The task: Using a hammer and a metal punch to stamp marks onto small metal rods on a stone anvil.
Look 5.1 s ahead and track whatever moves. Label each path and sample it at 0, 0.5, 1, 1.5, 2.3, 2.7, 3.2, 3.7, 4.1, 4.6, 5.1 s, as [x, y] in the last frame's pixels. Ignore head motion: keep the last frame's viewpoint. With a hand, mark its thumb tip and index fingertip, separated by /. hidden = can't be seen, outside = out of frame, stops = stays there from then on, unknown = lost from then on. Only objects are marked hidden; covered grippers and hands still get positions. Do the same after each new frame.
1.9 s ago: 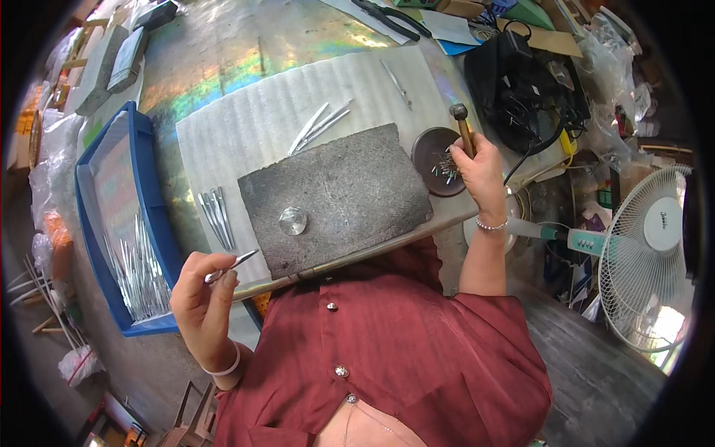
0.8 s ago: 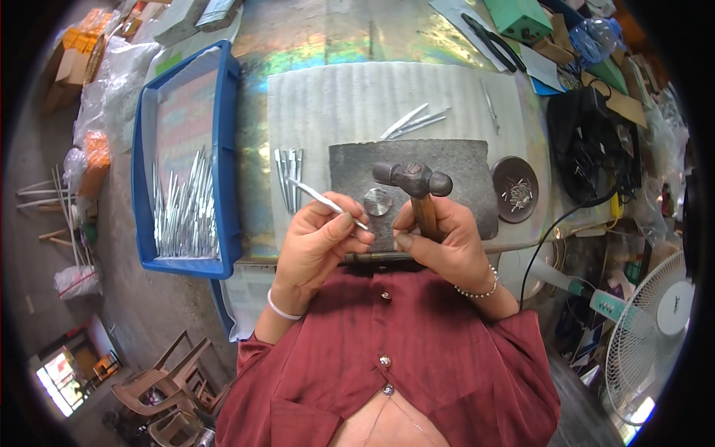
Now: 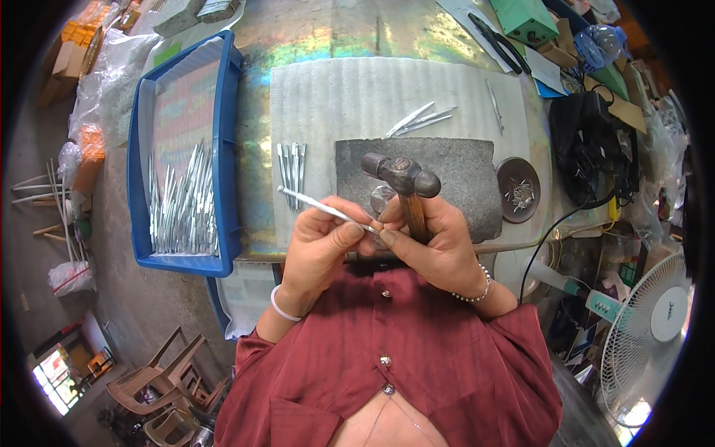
ball-peen hammer with wooden handle: [410, 200] [440, 184] [382, 190] [428, 186] [427, 192] [424, 184] [389, 250] [462, 241] [452, 248] [445, 252] [445, 255]
slim tapered silver metal piece: [326, 208] [323, 198] [315, 192] [338, 195] [344, 199] [367, 218] [393, 220] [394, 217] [392, 215] stops
left hand: [353, 226]/[361, 217] [336, 205]/[344, 202] [346, 203]/[348, 199] [364, 204]/[369, 202] [368, 203]/[373, 202] [369, 210]/[383, 202] [393, 229]/[391, 209] [381, 211]/[387, 207] stops
right hand: [386, 233]/[386, 218] [426, 202]/[419, 189] [386, 219]/[390, 179] [417, 209]/[419, 188] [417, 211]/[422, 195] [420, 210]/[420, 186] [394, 247]/[385, 232] [463, 273]/[458, 228] [461, 274]/[454, 229] [462, 277]/[456, 233] [467, 278]/[453, 238]

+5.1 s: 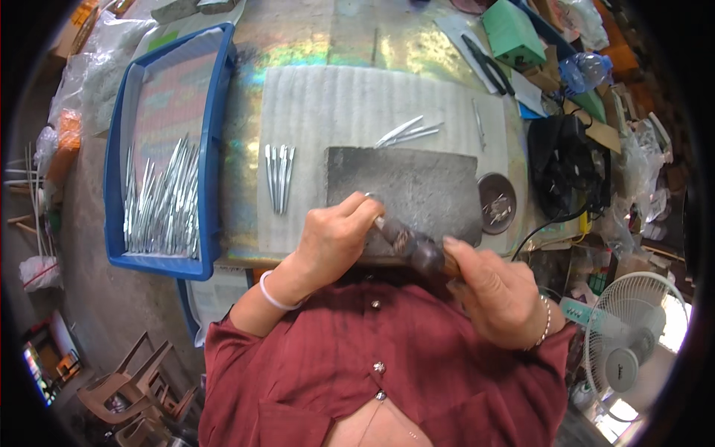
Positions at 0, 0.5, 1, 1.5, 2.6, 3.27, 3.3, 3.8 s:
ball-peen hammer with wooden handle: [440, 259] [492, 256] [423, 192] [429, 215] [392, 237] [439, 255] [437, 254] [493, 242]
slim tapered silver metal piece: [379, 221] [370, 211] [319, 183] [338, 189] hidden [381, 222] [380, 221] [365, 213]
left hand: [367, 216]/[379, 212] [365, 212]/[373, 210] [330, 187]/[348, 195] [362, 205]/[367, 203] [371, 229]/[381, 219] [369, 217]/[378, 213] stops
right hand: [459, 281]/[452, 243] [481, 281]/[492, 240] [441, 220]/[438, 187] [432, 237]/[435, 207] [385, 250]/[387, 232] [451, 278]/[450, 237] [450, 277]/[448, 235] [478, 267]/[489, 225]

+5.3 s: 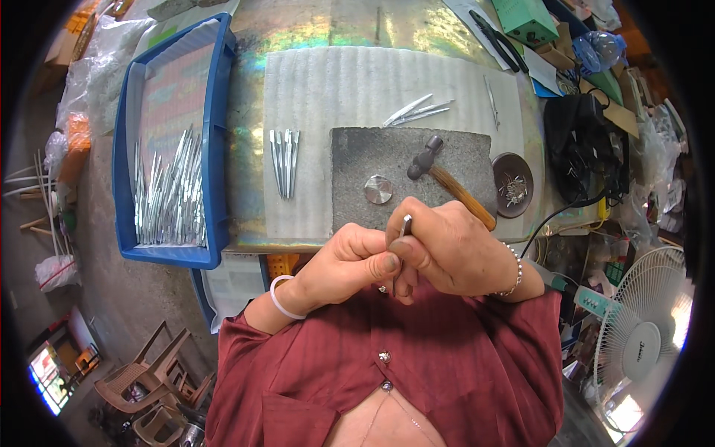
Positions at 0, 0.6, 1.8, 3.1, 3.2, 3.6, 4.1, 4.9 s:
slim tapered silver metal piece: [402, 240] [409, 245] [395, 201] [394, 240] [395, 241] [405, 251] [416, 245] [421, 246]
left hand: [391, 260]/[411, 276] [408, 264]/[420, 281] [384, 212]/[388, 197] [403, 211]/[395, 223] [405, 213]/[396, 225] [421, 224]/[409, 235] [440, 220]/[421, 230] [445, 219]/[426, 230]
right hand: [393, 247]/[403, 239] [399, 258]/[410, 248] [419, 221]/[417, 205] [405, 176]/[414, 192] [407, 179]/[415, 194] [424, 188]/[426, 202] [440, 183]/[443, 199] [452, 189]/[446, 201]

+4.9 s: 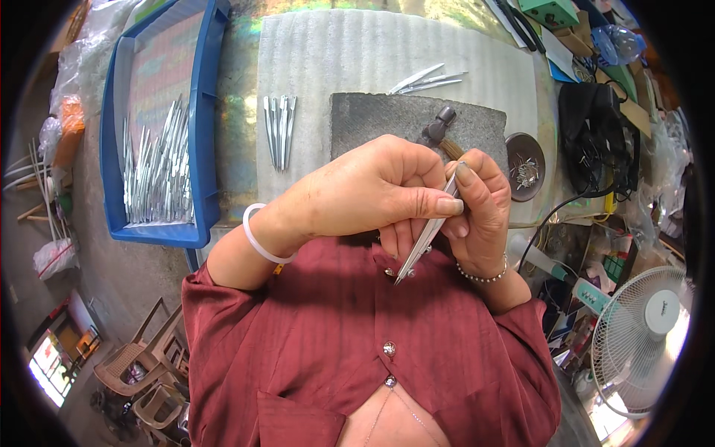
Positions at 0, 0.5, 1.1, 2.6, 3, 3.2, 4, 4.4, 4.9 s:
slim tapered silver metal piece: [430, 229] [423, 232] [424, 223] [395, 197] [384, 216] [385, 216] [397, 218] [402, 202] [397, 203]
left hand: [461, 201]/[438, 212] [438, 210]/[418, 219] [443, 193]/[423, 202] [380, 211]/[378, 204] [385, 209]/[384, 201] [387, 207]/[383, 199] [400, 193]/[401, 183] [413, 170]/[411, 163] [413, 172]/[404, 159]
right hand: [467, 168]/[459, 180] [451, 172]/[443, 182] [455, 160]/[445, 172] [390, 188]/[383, 187] [389, 174]/[386, 174] [386, 170]/[385, 173] [395, 156]/[387, 164] [408, 133]/[402, 142] [406, 133]/[394, 138]

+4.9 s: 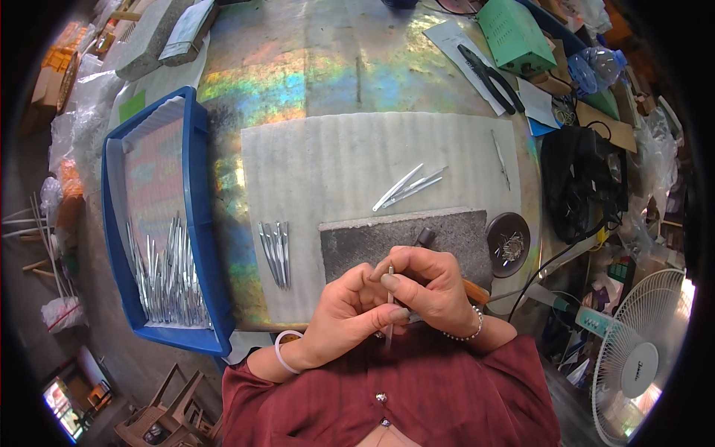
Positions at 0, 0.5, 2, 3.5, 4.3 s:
ball-peen hammer with wooden handle: [428, 240] [428, 240] [428, 240] [442, 254] [472, 247]
slim tapered silver metal piece: [390, 307] [379, 328] [273, 251] [264, 258] [264, 258]
slim tapered silver metal piece: [398, 186] [398, 186] [398, 186] hidden [314, 248]
left hand: [397, 307]/[389, 293] [389, 327]/[378, 316] [278, 236]/[269, 228] [403, 177]/[402, 165] [325, 268]/[318, 254]
right hand: [388, 276]/[378, 279] [380, 299]/[369, 295] [377, 343]/[369, 326] [453, 272]/[449, 244] [468, 261]/[465, 244]

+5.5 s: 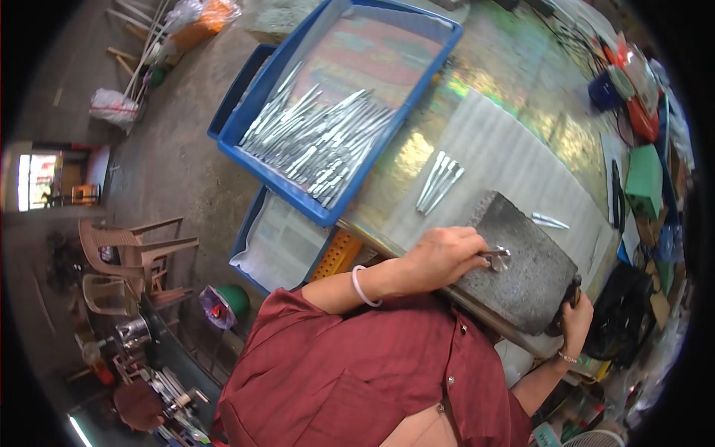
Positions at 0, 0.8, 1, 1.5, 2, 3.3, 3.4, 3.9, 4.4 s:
ball-peen hammer with wooden handle: [570, 297] [565, 327] [580, 300] [532, 289] [529, 286] [534, 277] [530, 277] [536, 279] [528, 297]
slim tapered silver metal piece: [489, 254] [497, 235] [482, 234] [482, 244] [471, 243] [469, 233] [468, 234] [479, 280] hidden
left hand: [481, 263]/[482, 251] [496, 262]/[498, 262] [492, 254]/[497, 255] [489, 259]/[496, 263] [494, 275]/[495, 271] [488, 251]/[492, 253] [487, 252]/[492, 253] [485, 266]/[503, 264] [480, 275]/[494, 267]
right hand: [571, 302]/[576, 301] [580, 315]/[584, 314] [555, 309]/[560, 302] [499, 300]/[506, 282] [497, 295]/[506, 278] [523, 285]/[533, 263] [518, 284]/[526, 266] [519, 290]/[533, 263] [514, 301]/[531, 283]

